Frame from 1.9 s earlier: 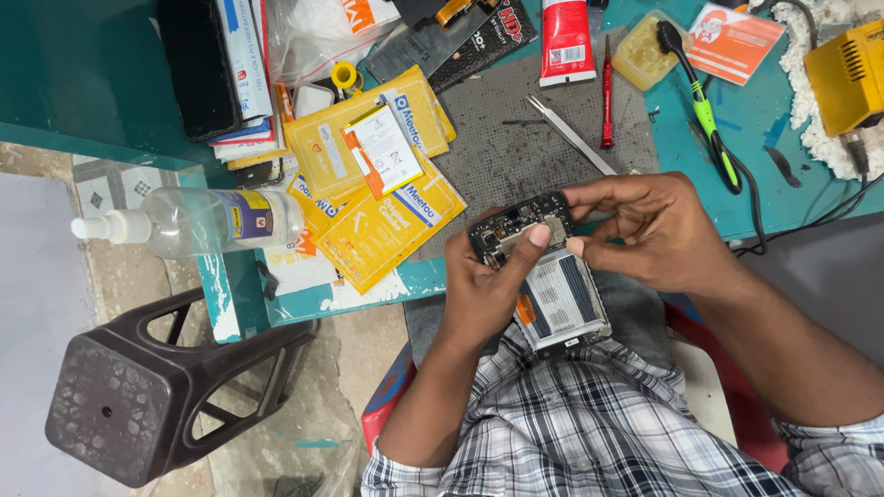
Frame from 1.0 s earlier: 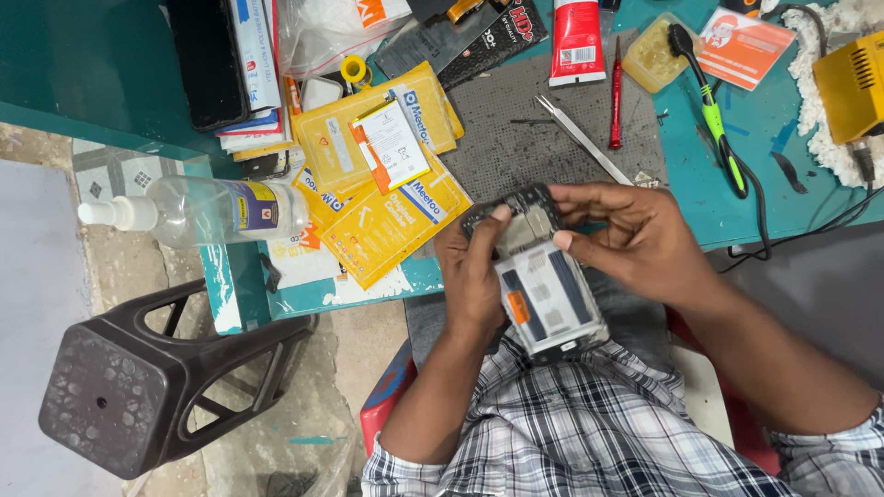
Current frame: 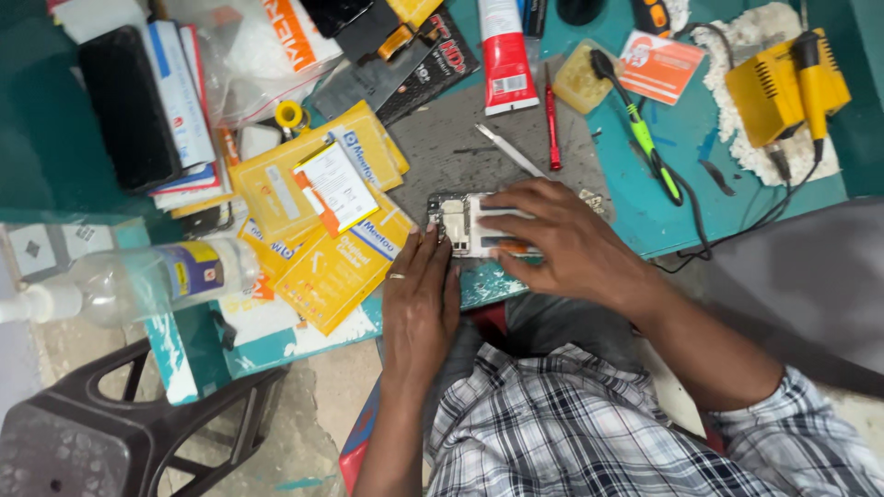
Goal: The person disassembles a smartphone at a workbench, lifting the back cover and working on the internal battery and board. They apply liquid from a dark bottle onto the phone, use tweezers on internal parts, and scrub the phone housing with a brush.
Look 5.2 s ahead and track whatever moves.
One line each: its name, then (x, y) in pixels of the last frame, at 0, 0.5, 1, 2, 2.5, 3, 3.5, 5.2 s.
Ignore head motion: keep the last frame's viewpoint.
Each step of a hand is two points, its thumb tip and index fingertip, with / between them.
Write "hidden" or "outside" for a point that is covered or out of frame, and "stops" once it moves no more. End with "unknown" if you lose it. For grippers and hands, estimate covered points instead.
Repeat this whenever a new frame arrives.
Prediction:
opened smartphone housing: (486, 225) (505, 229) (487, 228) (520, 254) (489, 257) (491, 278) (459, 265) (331, 326)
dark brown bottle: (580, 8) (580, 8) (580, 8) (580, 8) (580, 8) (580, 8) (580, 8) outside
left hand: (452, 269)/(444, 241) (459, 266)/(451, 237) (459, 260)/(452, 232) (477, 225)/(484, 217) (458, 222)/(467, 215) (454, 273)/(437, 237) (411, 298)/(418, 248) (204, 468)/(219, 292)
right hand: (502, 251)/(488, 217) (562, 161)/(570, 136) (489, 266)/(480, 214) (569, 213)/(488, 214) (520, 250)/(483, 243) (506, 276)/(474, 266) (491, 295)/(447, 266) outside

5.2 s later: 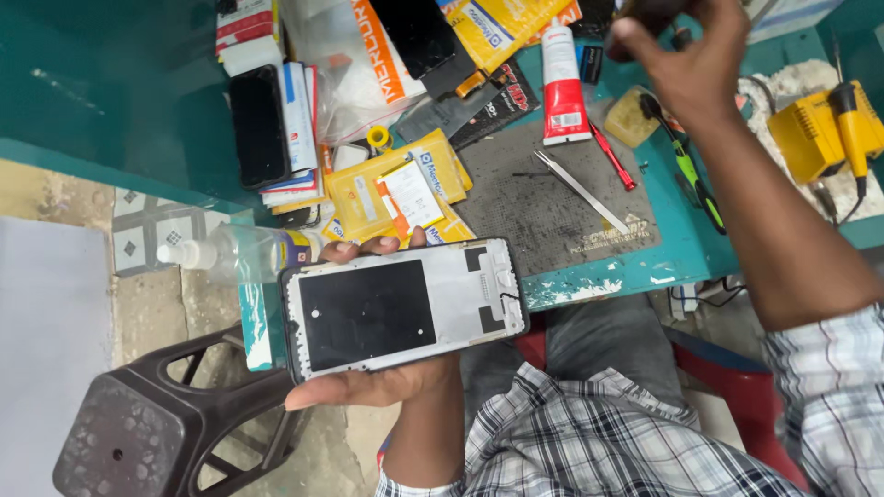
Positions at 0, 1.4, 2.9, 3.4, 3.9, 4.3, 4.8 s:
opened smartphone housing: (403, 306) (398, 297) (418, 303) (480, 245) (509, 223) (506, 229) (483, 257)
dark brown bottle: (646, 19) (642, 230) (662, 149) (666, 15) (646, 21) (646, 21) hidden
metal tweezers: (583, 192) (583, 192) (583, 192) (583, 192) (583, 192) (552, 179) (570, 197)
left hand: (291, 409)/(322, 264) (287, 375)/(316, 258) (309, 370)/(366, 254) (518, 260)/(474, 234) (549, 227)/(503, 203) (549, 232)/(503, 216) (519, 266)/(468, 222)
right hand: (642, 20)/outside (618, 250)/(597, 250) (641, 169)/(626, 148) (618, 32)/outside (631, 94)/(667, 73) (587, 196)/(590, 181) (589, 240)/(580, 216)

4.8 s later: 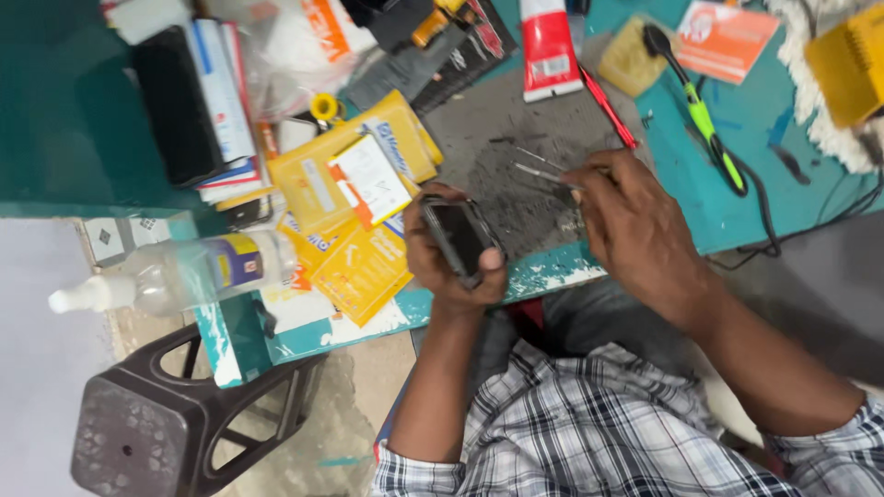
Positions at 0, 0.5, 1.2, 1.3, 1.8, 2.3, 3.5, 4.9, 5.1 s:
opened smartphone housing: (460, 240) (435, 270) (435, 271) (435, 271) (435, 268) (435, 268) (434, 268) (438, 265) (441, 264)
metal tweezers: (555, 174) (552, 253) (546, 255) (544, 252) (530, 236) (524, 231) (551, 259) (531, 229) (522, 214)
left hand: (503, 249)/(440, 198) (434, 329)/(404, 241) (439, 332)/(402, 240) (435, 332)/(400, 239) (434, 326)/(401, 237) (431, 325)/(399, 235) (429, 321)/(405, 235) (449, 319)/(403, 231) (452, 311)/(401, 236)
right hand: (584, 205)/(572, 178) (559, 304)/(527, 256) (548, 296)/(523, 260) (539, 290)/(518, 254) (522, 281)/(508, 240) (515, 275)/(500, 232) (554, 297)/(523, 264) (519, 271)/(502, 230) (512, 254)/(494, 211)

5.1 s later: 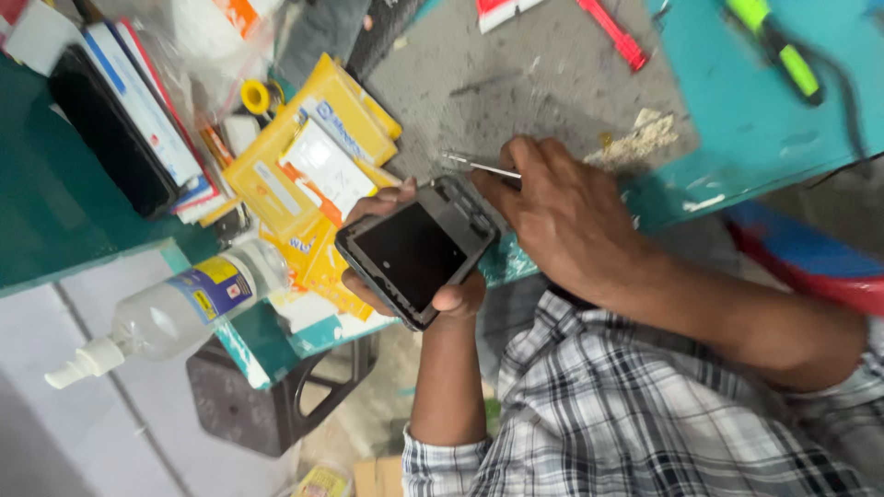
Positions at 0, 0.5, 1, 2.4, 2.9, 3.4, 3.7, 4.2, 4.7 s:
opened smartphone housing: (418, 250) (449, 188) (505, 108) (322, 390) (317, 373) (326, 387) (349, 371) (380, 339) (493, 174)
metal tweezers: (501, 173) (513, 110) stops
green and black toothbrush: (767, 30) (767, 30) outside (488, 237) (571, 301) (512, 278) (489, 182) (529, 153) outside
left hand: (432, 309)/(374, 221) (500, 193)/(438, 158) (559, 111)/(493, 120) outside/(254, 343) (278, 496)/(237, 345) outside/(264, 344) (261, 483)/(300, 331) (282, 428)/(298, 292) (536, 215)/(504, 185)
right hand: (511, 208)/(480, 161) outside outside (531, 269)/(490, 228) (632, 330)/(583, 290) (577, 323)/(517, 297) (565, 247)/(501, 204) (598, 213)/(553, 166) (619, 47)/(593, 32)

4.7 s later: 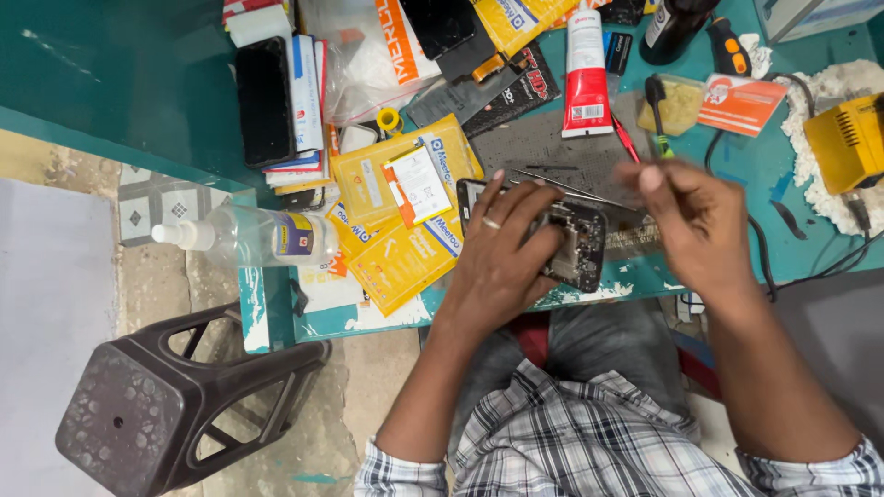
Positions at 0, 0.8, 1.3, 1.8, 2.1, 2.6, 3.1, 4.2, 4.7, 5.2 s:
opened smartphone housing: (541, 235) (525, 201) (500, 199) (507, 204) (475, 190) (456, 158) (464, 155) (471, 162) (470, 165) (479, 172)
dark brown bottle: (675, 28) (675, 28) (675, 28) (675, 28) (692, 2) (646, 197) (613, 256) (635, 228) (635, 236) (653, 206)
green and black toothbrush: (662, 144) (669, 164) stops
left hand: (559, 277)/(553, 240) (554, 275)/(535, 240) (527, 264)/(507, 256) (505, 247)/(483, 262) (472, 238)/(420, 222) (456, 243)/(398, 208) (464, 239)/(407, 202) (467, 248)/(410, 215) (464, 250)/(407, 217) (471, 260)/(412, 225)
right hand: (643, 184)/(628, 172) (553, 248)/(564, 230) (519, 276)/(522, 241) (643, 55)/(692, 25) (632, 19)/outside (619, 218)/(688, 145) (620, 262)/(595, 263) (633, 236)/(604, 236) (624, 250)/(599, 249) (644, 213)/(618, 211)

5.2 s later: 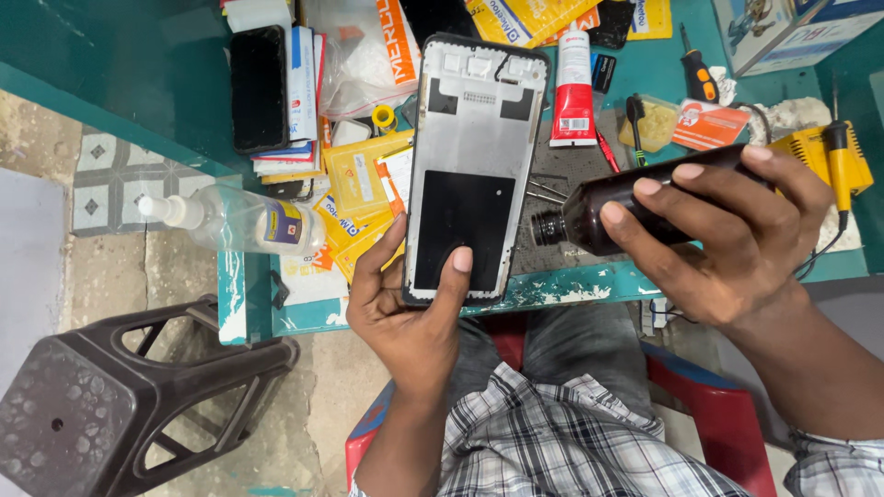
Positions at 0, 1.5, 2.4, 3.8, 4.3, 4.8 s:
opened smartphone housing: (475, 171) (486, 188) (488, 195) (491, 208) (483, 226) (486, 218)
dark brown bottle: (644, 206) (709, 141) (733, 128) (749, 55) hidden hidden
left hand: (462, 257)/(406, 219) (466, 277)/(408, 240) (468, 283)/(408, 247) (468, 291)/(416, 255) (477, 273)/(462, 248) (482, 271)/(478, 221)
right hand: (629, 217)/(606, 214) (683, 163)/(651, 156) (708, 151)/(671, 139) (757, 111)/(796, 53) unknown

